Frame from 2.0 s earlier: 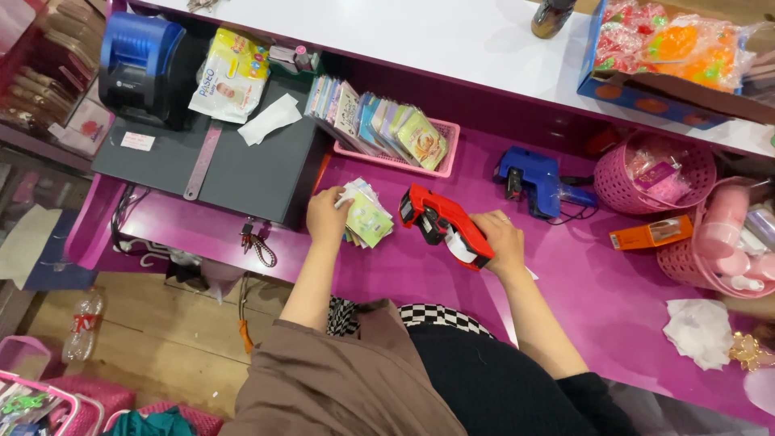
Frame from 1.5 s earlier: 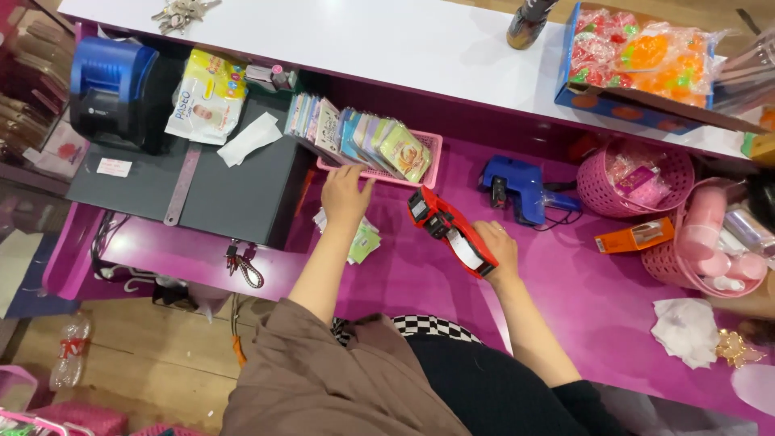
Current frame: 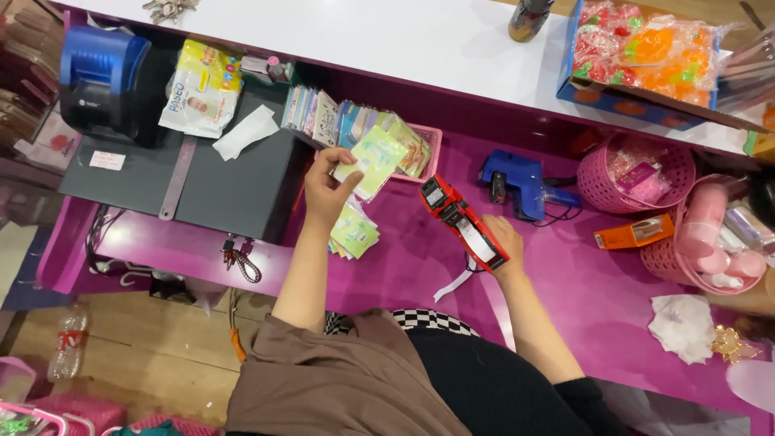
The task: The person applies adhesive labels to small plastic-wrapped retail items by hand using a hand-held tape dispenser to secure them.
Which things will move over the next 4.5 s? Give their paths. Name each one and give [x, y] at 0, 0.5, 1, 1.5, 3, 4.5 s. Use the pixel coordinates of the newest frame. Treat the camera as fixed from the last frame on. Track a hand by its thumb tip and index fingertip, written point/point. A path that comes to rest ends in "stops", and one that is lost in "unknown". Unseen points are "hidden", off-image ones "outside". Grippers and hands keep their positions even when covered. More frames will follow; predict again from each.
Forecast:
red price label gun: [464, 222] [461, 225] [457, 227] [484, 244] [605, 293] [608, 302]
blue price label gun: [521, 182] [521, 182] [521, 182] [521, 182] [521, 182] [504, 175]
green plastic-wrapped card packet: [373, 161] [367, 173] [373, 177] [405, 152] [538, 255] [455, 177]
left hand: [363, 171]/[348, 164] [345, 176]/[332, 164] [349, 182]/[348, 166] [392, 162]/[389, 138] [519, 241]/[527, 229] [431, 175]/[431, 162]
right hand: [463, 246]/[479, 229] [465, 237]/[476, 230] [478, 243]/[479, 228] [504, 273]/[509, 251] [586, 329]/[623, 320] [509, 212]/[528, 191]

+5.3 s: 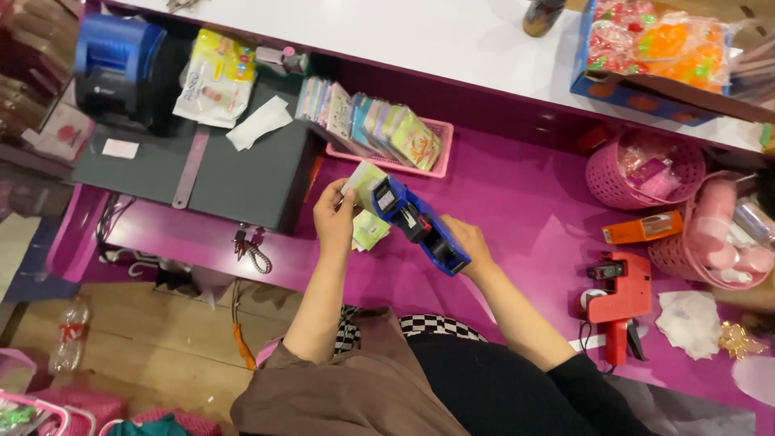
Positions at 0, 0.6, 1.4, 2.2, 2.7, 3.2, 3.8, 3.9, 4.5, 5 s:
blue price label gun: [418, 225] [406, 215] [450, 193] [463, 185] [462, 186] [443, 209] [430, 226] [425, 232] [407, 246] [421, 230]
green plastic-wrapped card packet: [367, 187] [334, 212] [370, 229] [370, 229] [370, 229] [370, 229] [370, 229] [370, 229] hidden hidden
green plastic-wrapped card packet: [414, 139] [414, 139] [414, 139] [411, 138] [386, 159] [373, 174] [377, 190] [378, 192] [379, 207] [360, 218]
left hand: [350, 189]/[350, 180] [306, 206]/[306, 199] [388, 171]/[383, 159] [397, 150]/[389, 139] [403, 169]/[386, 160] [359, 181]/[344, 161] [352, 184]/[351, 180] [352, 185]/[353, 181] [365, 203]/[367, 199] [340, 196]/[342, 192]
right hand: [435, 235]/[438, 227] [419, 247]/[424, 230] [448, 225]/[462, 221] [460, 218]/[475, 221] [458, 221]/[472, 223] [438, 232]/[451, 225] [444, 232]/[443, 235] [442, 234]/[439, 232] [432, 245]/[430, 239] [446, 253]/[444, 230]

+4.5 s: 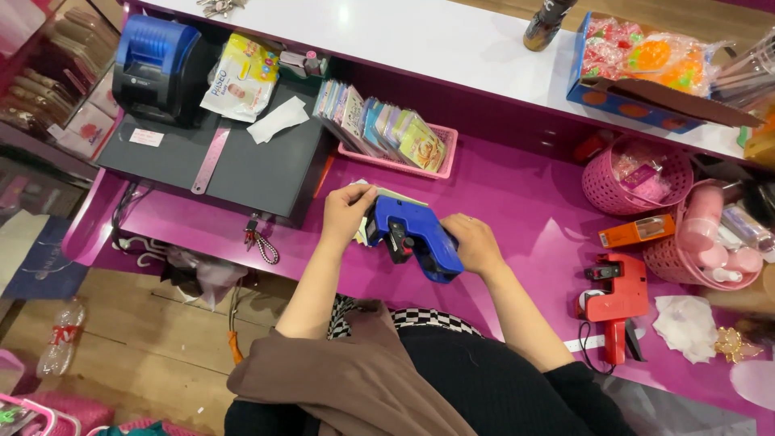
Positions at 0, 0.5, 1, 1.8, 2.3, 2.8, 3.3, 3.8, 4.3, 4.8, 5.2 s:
blue price label gun: [415, 235] [428, 225] [433, 226] [467, 206] [467, 204] [456, 206] [440, 223] [440, 233] [424, 237] [433, 228] [435, 226]
green plastic-wrapped card packet: [390, 197] [370, 211] [379, 223] [379, 227] [379, 227] [379, 227] [379, 227] [379, 227] [379, 227] hidden hidden
green plastic-wrapped card packet: [423, 144] [423, 144] [423, 144] [425, 143] [419, 144] [394, 164] [392, 176] [390, 187] [396, 195] [372, 203] [373, 216]
left hand: [378, 192]/[380, 189] [352, 189]/[354, 185] [369, 212]/[362, 190] [412, 156]/[407, 143] [404, 158]/[406, 148] [407, 174]/[391, 168] [373, 177]/[366, 166] [364, 179]/[365, 173] [372, 187]/[374, 181] [350, 186]/[352, 180] [360, 208]/[350, 187]
right hand: [440, 234]/[438, 229] [451, 248]/[450, 226] [456, 255]/[454, 228] [483, 237]/[484, 216] [484, 237]/[484, 215] [474, 235]/[473, 214] [458, 227]/[458, 214] [460, 231]/[459, 236] [452, 234]/[449, 231] [460, 239]/[456, 228] [461, 244]/[458, 227]

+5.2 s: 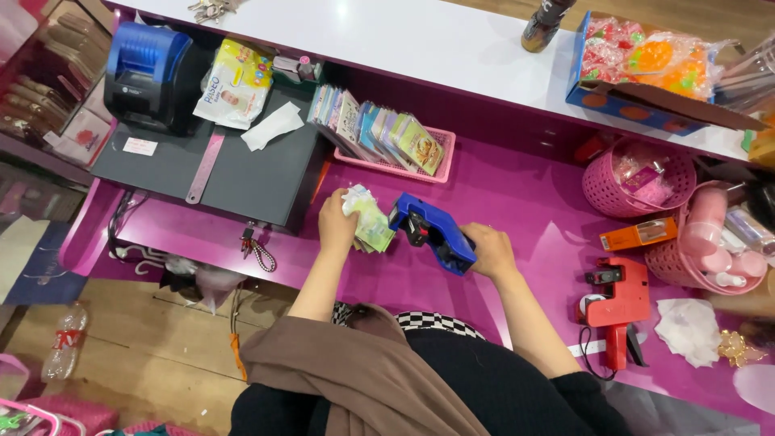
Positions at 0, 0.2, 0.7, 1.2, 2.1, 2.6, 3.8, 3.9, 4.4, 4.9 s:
blue price label gun: [432, 231] [436, 228] [461, 213] [462, 214] [456, 215] [445, 229] [432, 237] [432, 235] [438, 228] [438, 222]
green plastic-wrapped card packet: [418, 144] [418, 144] [420, 144] [421, 150] [382, 163] [383, 184] [392, 193] [382, 197] [371, 218] [381, 221]
left hand: [357, 214]/[346, 192] [367, 204]/[359, 190] [407, 151]/[397, 142] [415, 158]/[404, 150] [398, 168]/[383, 169] [357, 172]/[353, 166] [364, 185]/[365, 179] [356, 185]/[356, 179] [350, 198]/[345, 192] [368, 165]/[366, 160]
right hand: [458, 250]/[456, 233] [462, 248]/[460, 228] [476, 241]/[481, 219] [479, 251]/[480, 221] [472, 243]/[475, 222] [464, 235]/[464, 229] [452, 245]/[450, 236] [454, 248]/[453, 237] [461, 253]/[458, 231] [463, 250]/[460, 225]

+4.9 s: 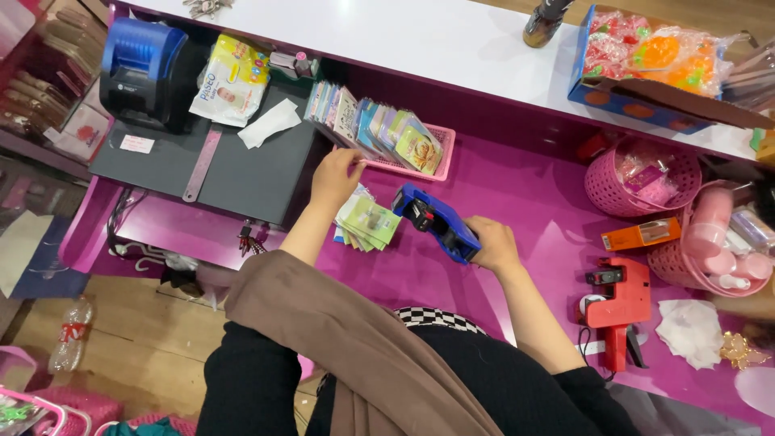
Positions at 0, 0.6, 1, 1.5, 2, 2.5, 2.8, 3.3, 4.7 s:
blue price label gun: [436, 222] [451, 216] [435, 218] [403, 264] [430, 221] [454, 209] [457, 200] [446, 216] [417, 214]
green plastic-wrapped card packet: [418, 149] [418, 149] [418, 149] [418, 149] [421, 149] [416, 143] [405, 145] [386, 164] [373, 172]
left hand: [365, 165]/[362, 159] [387, 156]/[384, 156] [401, 155]/[401, 155] [401, 149]/[404, 143] [405, 157]/[398, 146] [399, 142]/[391, 137] [382, 140]/[381, 133] [356, 163]/[362, 158] [348, 173]/[368, 146]
right hand: [460, 250]/[458, 225] [472, 250]/[472, 222] [449, 244]/[451, 225] [449, 266]/[442, 254] [470, 242]/[462, 227] [487, 238]/[482, 216] [479, 228]/[480, 204] [470, 215]/[467, 215] [437, 220]/[435, 217]

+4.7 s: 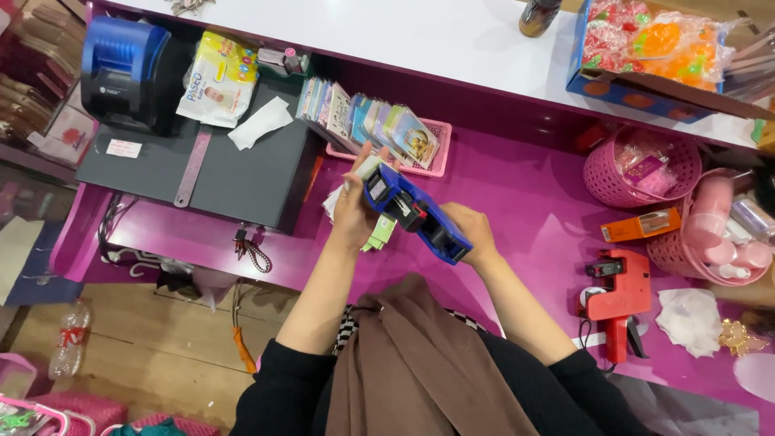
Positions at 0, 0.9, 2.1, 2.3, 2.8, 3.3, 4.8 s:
blue price label gun: [417, 213] [446, 195] [466, 186] [465, 185] [459, 187] [446, 209] [432, 214]
green plastic-wrapped card packet: [371, 173] [373, 220] [379, 223] [379, 223] [379, 223] [379, 223] hidden
blue and white plastic-wrapped card packet: [412, 138] [412, 138] [414, 134] [401, 140] [382, 157] [376, 170] [366, 221]
left hand: [345, 174]/[364, 145] [357, 211]/[350, 190] [394, 143]/[388, 127] [383, 146]/[384, 128] [385, 171]/[377, 154] [359, 170]/[337, 157] [350, 205]/[338, 196]
right hand: [437, 218]/[434, 216] [448, 228]/[470, 232] [462, 219]/[474, 219] [461, 220]/[472, 218] [456, 222]/[472, 222] [450, 236]/[467, 229] [456, 245]/[452, 221]

